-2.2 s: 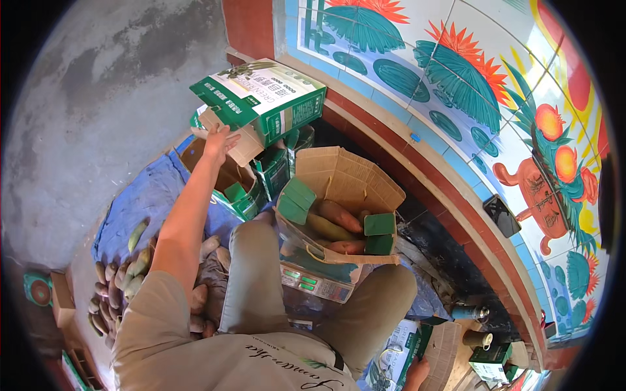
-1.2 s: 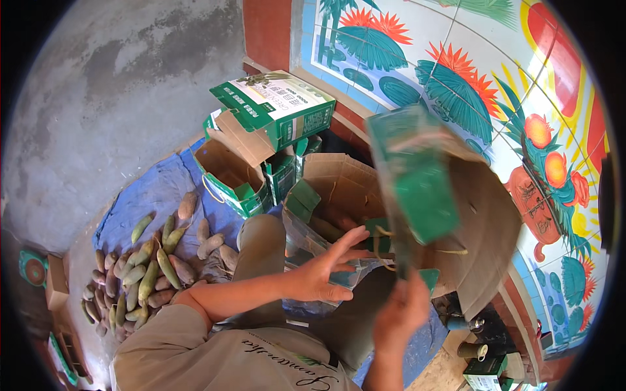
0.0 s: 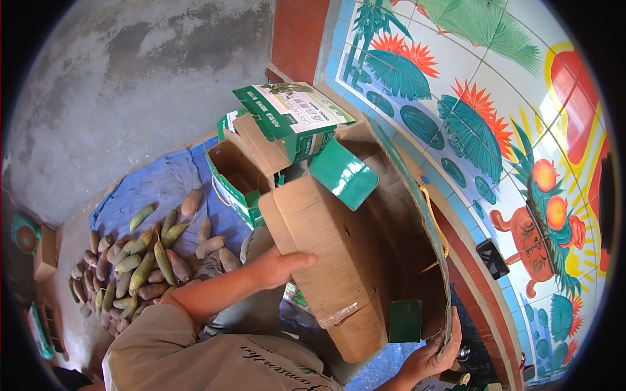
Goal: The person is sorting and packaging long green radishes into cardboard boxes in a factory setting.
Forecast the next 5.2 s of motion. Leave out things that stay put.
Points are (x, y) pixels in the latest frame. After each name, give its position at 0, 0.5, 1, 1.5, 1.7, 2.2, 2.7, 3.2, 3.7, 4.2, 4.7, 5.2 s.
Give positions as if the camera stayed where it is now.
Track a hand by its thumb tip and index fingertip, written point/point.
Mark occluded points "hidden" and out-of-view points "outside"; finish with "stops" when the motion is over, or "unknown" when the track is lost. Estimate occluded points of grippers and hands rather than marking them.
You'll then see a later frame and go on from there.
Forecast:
green and white carton with yellow handles: (357, 235) (306, 93) (311, 107) (301, 102) (307, 102) stops
green carton filled with root vegetables: (349, 230) (349, 230) (349, 230) (349, 230) (349, 230) (349, 230) (348, 225) (345, 227) (389, 270) outside outside outside
green and white carton with brown lid flap: (443, 390) (443, 390) (443, 390) (443, 390) (443, 390) (443, 390) (443, 390) (443, 390) (443, 390) (443, 390) outside outside
left hand: (313, 261)/(321, 240) (250, 78)/(263, 85) (278, 131)/(277, 129) (258, 117)/(252, 115) (266, 118)/(254, 112) (313, 254)/(330, 235) (322, 245)/(320, 239) (319, 243)/(310, 237) (358, 259)/(355, 250) (356, 375)/(358, 372) (389, 313)/(394, 310) (337, 228)/(338, 227)
right hand: (446, 330)/(457, 314) (360, 106)/(361, 86) (323, 164)/(324, 141) (380, 274)/(381, 261) (388, 290)/(391, 279) (382, 264)/(390, 253) (386, 217)/(395, 209) (382, 223)/(384, 224) (427, 299)/(426, 302) outside outside outside

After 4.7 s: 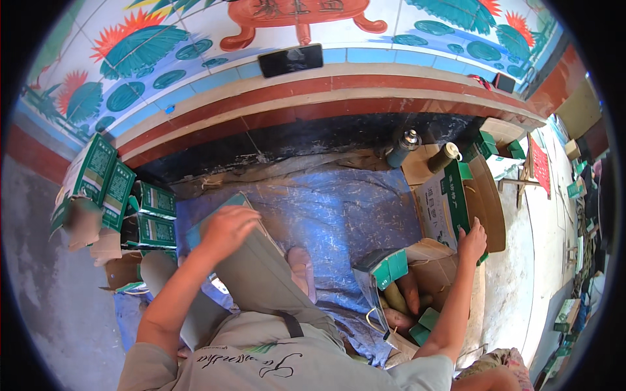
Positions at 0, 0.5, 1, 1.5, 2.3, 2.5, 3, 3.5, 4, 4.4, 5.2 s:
green and white carton with brown lid flap: (458, 207) (445, 210) (325, 179) (188, 200) (180, 239) (173, 242) (180, 240) stops
left hand: (255, 224)/(257, 218) (161, 230)/(164, 226) (153, 234)/(156, 231) (136, 245)/(132, 239) (131, 251)/(124, 246) (136, 251)/(126, 245) (149, 249)/(133, 247) (160, 237)/(141, 233) (129, 269)/(116, 264) (194, 325)/(190, 325) (217, 310)/(206, 299)
right hand: (467, 228)/(478, 217) (460, 227)/(463, 222) (381, 196)/(383, 194) (219, 197)/(216, 197) (210, 260)/(202, 247) (191, 259)/(188, 248) (173, 207)/(169, 203) (183, 261)/(172, 249) (202, 258)/(195, 257) (200, 254)/(193, 252) (200, 250)/(191, 246)

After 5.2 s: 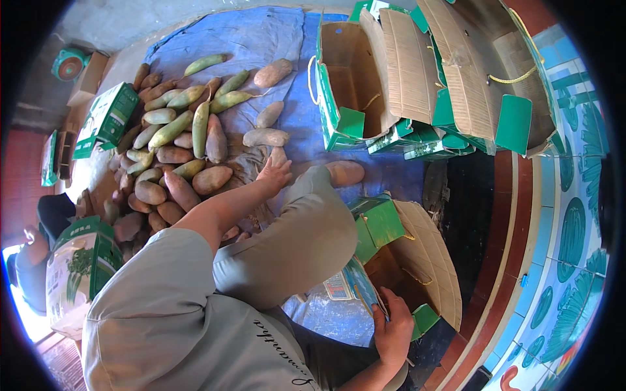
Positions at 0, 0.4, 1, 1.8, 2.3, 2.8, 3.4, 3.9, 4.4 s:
green and white carton with brown lid flap: (401, 269) (403, 266) (402, 271) (403, 278) (413, 279) (415, 278) (405, 276) (406, 268) (412, 269)
brown sweet potato: (278, 159) (279, 159) (260, 175) (409, 321) (401, 278) hidden hidden hidden hidden
left hand: (280, 187)/(295, 171) (281, 185)/(291, 177) (269, 184)/(256, 164) (398, 241)/(414, 174) (395, 266)/(417, 236) (371, 256)/(392, 240) (354, 277)/(367, 252) (365, 268)/(365, 259) (372, 261)/(373, 257)
right hand: (378, 307)/(387, 290) (379, 311)/(387, 289) (368, 309)/(379, 289) (364, 292)/(371, 283) (363, 289)/(369, 283) (372, 285)/(376, 284) (377, 289)/(383, 290) (446, 293)/(459, 289) (460, 300)/(461, 301)

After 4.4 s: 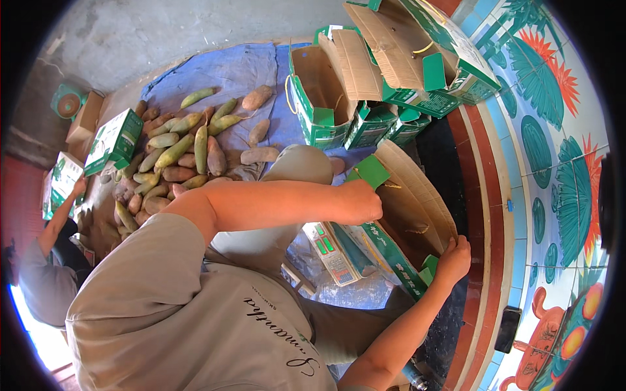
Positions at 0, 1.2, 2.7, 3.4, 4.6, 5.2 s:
pinkish-purple sweet potato: (180, 191) (180, 191) (194, 208) (192, 214) (345, 124) (388, 225)
left hand: (364, 218)/(364, 216) (363, 223)/(370, 211) (189, 204)/(181, 185) (181, 224)/(182, 202) (317, 144)/(317, 107) (377, 223)/(380, 203)
right hand: (455, 240)/(458, 241) (446, 235)/(457, 225) (391, 249)/(394, 251) (390, 246)/(394, 253) (365, 240)/(368, 237) (367, 237)/(366, 235)

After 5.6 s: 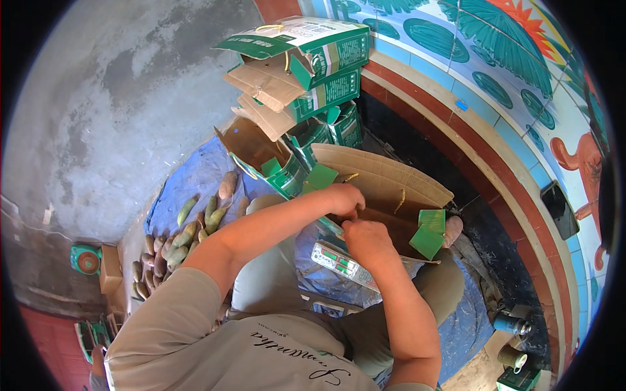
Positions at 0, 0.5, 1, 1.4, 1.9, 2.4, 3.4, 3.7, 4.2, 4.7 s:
green and white carton with brown lid flap: (379, 200) (371, 205) (365, 202) (362, 200) (360, 198) (361, 199) (362, 198) (360, 195) (363, 203) (375, 208)
pinkish-purple sweet potato: (354, 216) (337, 218) stops
large reddish sweet potato: hidden hidden hidden (264, 304) (276, 310) (279, 313) (287, 320) (282, 311) (240, 222) (322, 166)
left hand: (355, 220)/(360, 209) (293, 168)/(297, 162) (256, 268)/(255, 264) (274, 305)/(274, 293) (274, 320)/(276, 304) (274, 322)/(270, 306) (278, 326)/(277, 311) (279, 313)/(271, 302) (242, 227)/(232, 215) (314, 193)/(306, 156)
right hand: (347, 235)/(350, 234) (353, 232)/(346, 222) (355, 240)/(362, 236) (361, 239)/(365, 231) (366, 237)/(369, 229) (371, 234)/(373, 226) (371, 233)/(374, 225) (367, 232)/(369, 222) (355, 243)/(357, 237) (346, 243)/(352, 241)

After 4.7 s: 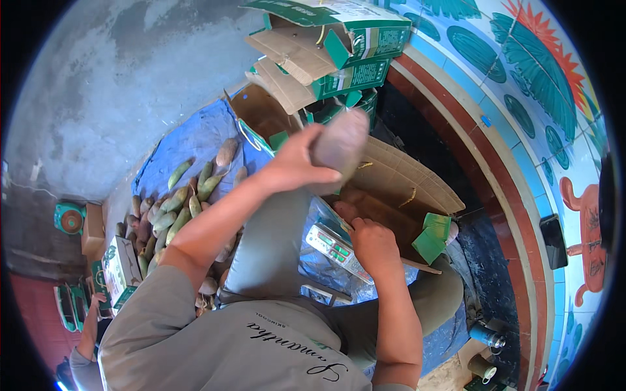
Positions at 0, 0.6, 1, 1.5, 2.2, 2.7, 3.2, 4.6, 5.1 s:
green and white carton with brown lid flap: (389, 203) (387, 195) (387, 197) (381, 190) (379, 187) (379, 184) (376, 186) (379, 189) (381, 188)
large reddish sweet potato: (339, 149) (368, 212) (387, 214) (387, 214) hidden hidden hidden hidden hidden
left hand: (338, 178)/(333, 137) (373, 208)/(378, 196) (285, 164)/(288, 159) (284, 275)/(287, 272) (293, 296)/(300, 292) (273, 305)/(278, 295) (274, 305)/(274, 300) (271, 275)/(259, 267) (268, 278)/(261, 266)
right hand: (355, 233)/(361, 232) (356, 232)/(361, 232) (360, 234)/(366, 234) (369, 234)/(373, 233) (382, 236)/(385, 234) (382, 232)/(387, 233) (382, 231)/(386, 231) (372, 228)/(376, 226) (373, 229)/(376, 225)

